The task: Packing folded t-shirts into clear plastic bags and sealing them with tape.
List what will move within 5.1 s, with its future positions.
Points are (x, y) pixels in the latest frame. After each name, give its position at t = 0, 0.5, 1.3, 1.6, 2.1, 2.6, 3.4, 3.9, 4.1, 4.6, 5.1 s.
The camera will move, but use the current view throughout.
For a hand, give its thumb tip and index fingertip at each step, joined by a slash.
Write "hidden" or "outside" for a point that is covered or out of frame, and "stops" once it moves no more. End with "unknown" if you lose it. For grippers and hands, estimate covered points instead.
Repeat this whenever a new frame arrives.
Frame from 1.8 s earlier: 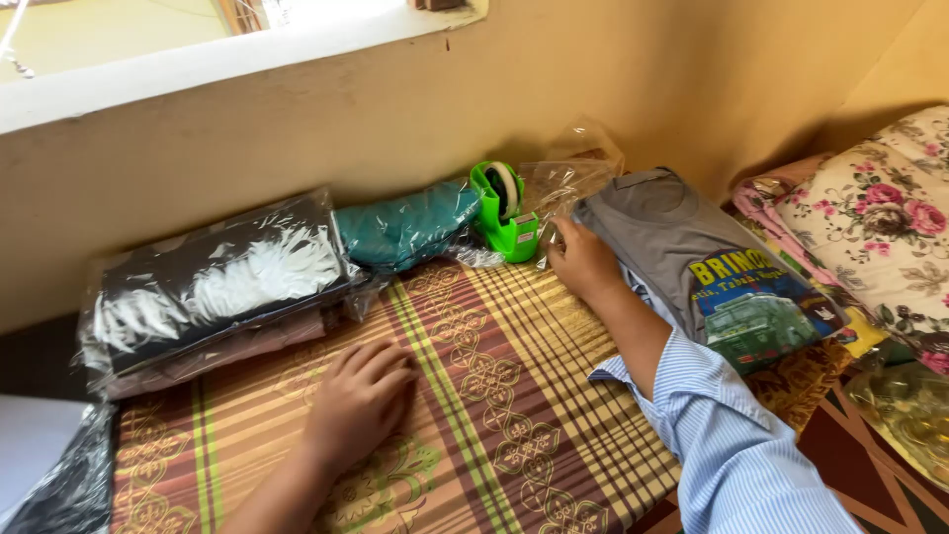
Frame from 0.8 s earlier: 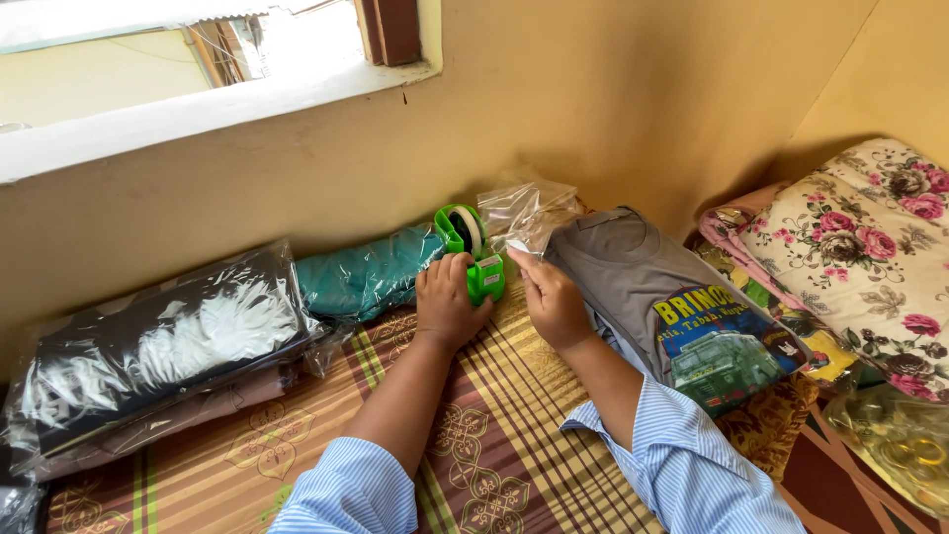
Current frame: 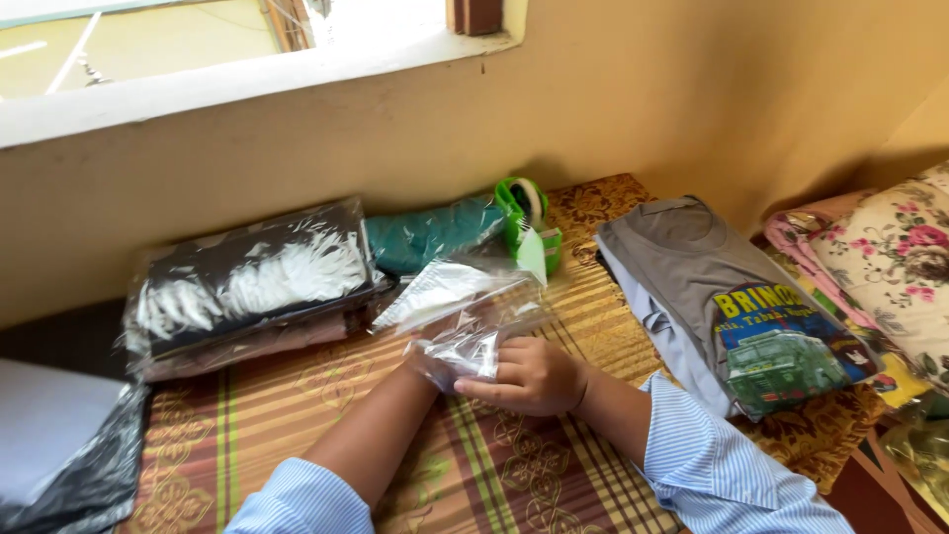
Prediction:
clear plastic bag: (467, 309) (412, 336) (379, 401) (381, 411) (384, 382) (336, 421) (342, 429) (351, 421) (353, 421) (348, 421) (343, 406)
left hand: (493, 312)/(495, 281) (373, 437)/(368, 355) (298, 415)/(287, 370) (330, 435)/(299, 368) (304, 432)/(269, 366) (245, 438)/(173, 407) (307, 477)/(297, 413) (324, 491)/(319, 414) (311, 491)/(306, 415) (310, 488)/(303, 415) (306, 476)/(293, 406)
right hand: (482, 395)/(457, 388) (471, 408)/(448, 402) (462, 378)/(434, 337) (437, 396)/(429, 366) (499, 341)/(497, 303) (450, 394)/(433, 352) (473, 354)/(480, 319) (479, 372)/(458, 303) (497, 374)/(464, 327) (518, 339)/(485, 299) (523, 276)/(504, 258)

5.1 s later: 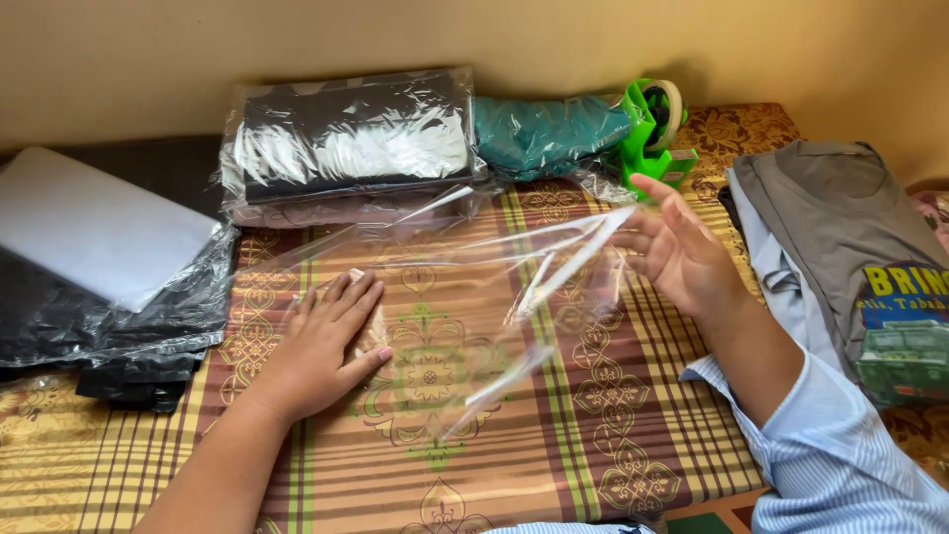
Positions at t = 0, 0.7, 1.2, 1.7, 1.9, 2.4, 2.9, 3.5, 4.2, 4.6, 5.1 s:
clear plastic bag: (437, 297) (423, 308) (402, 306) (398, 309) (399, 307) (399, 306) (398, 307) (401, 307) (402, 307) (392, 307) (393, 304)
left hand: (391, 354)/(384, 285) (385, 327)/(405, 258) (583, 300)/(576, 271) (589, 289)/(576, 268) (595, 286)/(575, 271) (580, 273)/(572, 272) (581, 270)/(574, 266) (560, 240)/(567, 250) (542, 230)/(554, 234) (469, 200)/(483, 202) (472, 202)/(486, 202)
right hand: (667, 199)/(636, 176) (599, 250)/(616, 201) (589, 253)/(607, 207) (589, 254)/(609, 207) (582, 250)/(602, 217) (599, 233)/(596, 221) (588, 264)/(594, 222) (608, 256)/(617, 224) (580, 276)/(568, 268) (564, 323)/(551, 294) (552, 365)/(532, 344)

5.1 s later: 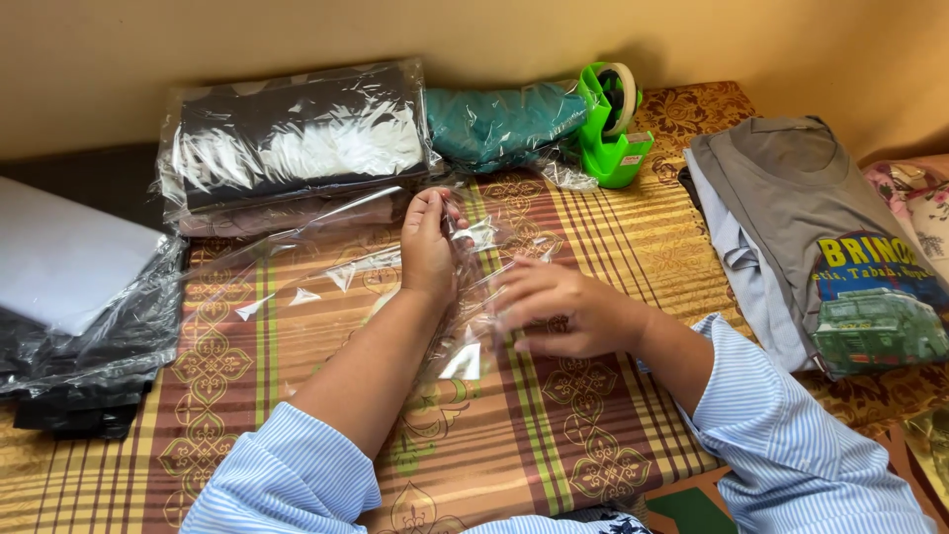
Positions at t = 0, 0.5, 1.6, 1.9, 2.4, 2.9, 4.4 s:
clear plastic bag: (351, 300) (351, 301) (365, 297) (349, 299) (385, 280) (394, 266) (379, 259)
grey t-shirt with BRIMOB print: (820, 242) (820, 242) (820, 242) (820, 242) (820, 242) (802, 223) (766, 179)
left hand: (430, 191)/(445, 192) (425, 193)/(437, 190) (471, 177)/(489, 179) (441, 166)/(453, 170) (541, 251)/(552, 190) (557, 281)/(569, 243) (549, 286)/(559, 232)
right hand: (513, 351)/(493, 332) (546, 317)/(517, 328) (528, 309)/(506, 281) (540, 403)/(490, 309) (670, 280)/(653, 262) (913, 353)/(856, 286) (766, 149)/(744, 124)

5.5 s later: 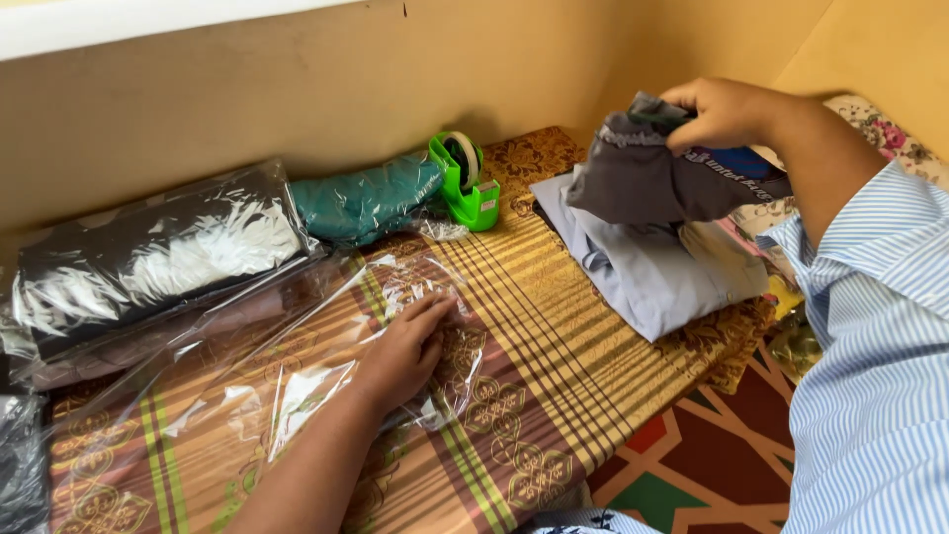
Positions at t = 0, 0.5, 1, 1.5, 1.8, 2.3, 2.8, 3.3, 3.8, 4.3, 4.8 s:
grey t-shirt with BRIMOB print: (667, 171) (563, 328) (529, 343) (528, 346) (535, 351) (528, 349) (529, 347) (565, 316) (569, 310) (570, 295) (576, 280)
left hand: (438, 341)/(457, 302) (414, 330)/(422, 284) (422, 345)/(435, 295) (453, 346)/(443, 308) (453, 350)/(446, 307) (455, 348)/(447, 309) (458, 356)/(452, 309) (458, 356)/(452, 307) (461, 355)/(450, 305) (448, 343)/(433, 310) (447, 344)/(433, 312)
right hand: (677, 159)/(663, 141) (497, 336)/(488, 300) (569, 372)/(573, 317) (549, 346)/(535, 325) (582, 320)/(565, 293) (510, 417)/(497, 325) (550, 338)/(527, 318) (626, 293)/(611, 252) (609, 424)/(537, 365) (561, 363)/(532, 346) (518, 309)/(494, 287)

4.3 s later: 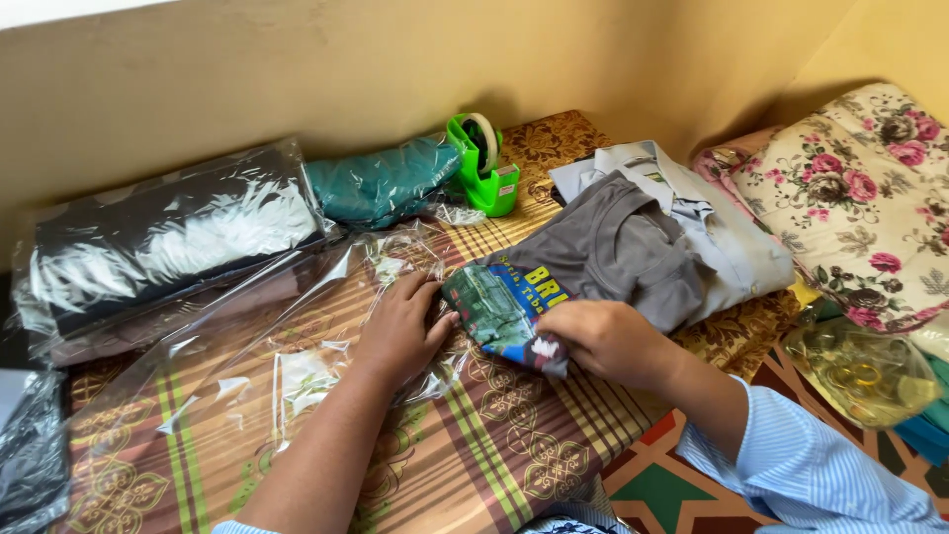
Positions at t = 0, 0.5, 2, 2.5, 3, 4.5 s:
clear plastic bag: (274, 349) (278, 344) (284, 386) (266, 392) (260, 392) (231, 407)
grey t-shirt with BRIMOB print: (578, 274) (585, 260) (529, 321) (518, 328) (509, 333) (448, 352)
left hand: (452, 320)/(438, 287) (451, 322)/(438, 289) (443, 348)/(436, 275) (431, 356)/(454, 264) (424, 351)/(441, 262) (438, 335)/(448, 274)
right hand: (566, 343)/(537, 326) (524, 288)/(500, 265) (521, 309)/(497, 305) (466, 342)/(452, 339) (454, 328)/(427, 325) (366, 369)/(334, 350)

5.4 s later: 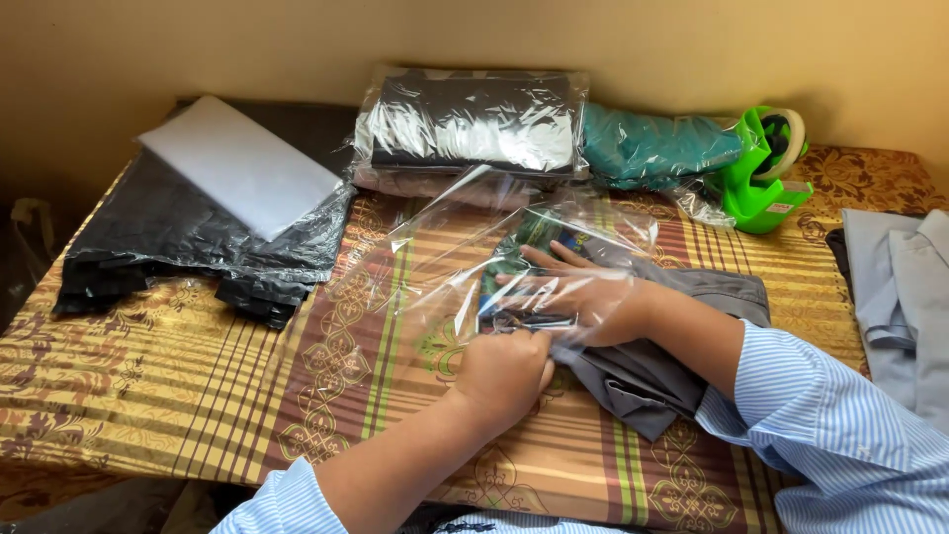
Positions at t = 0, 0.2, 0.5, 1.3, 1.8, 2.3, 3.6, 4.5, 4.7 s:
clear plastic bag: (474, 282) (472, 274) (432, 280) (455, 313) (478, 313) (499, 284) (473, 302) (514, 331) (503, 329)
grey t-shirt with BRIMOB print: (623, 319) (613, 315) (570, 301) (570, 344) (571, 345) (538, 335) (480, 314) (508, 321) (494, 322)
left hand: (548, 358)/(532, 352) (551, 360)/(543, 359) (555, 379)/(554, 370) (562, 251)/(550, 242) (625, 248)/(624, 243) (697, 286)/(694, 275) (541, 449)/(528, 437) (622, 508)/(651, 493) (615, 506)/(646, 499)
right hand: (548, 342)/(506, 306) (520, 334)/(488, 291) (477, 314)/(451, 263) (472, 378)/(440, 326) (475, 359)/(473, 335) (481, 329)/(463, 290) (402, 296)/(373, 258) (441, 318)/(406, 292) (419, 341)/(394, 295)

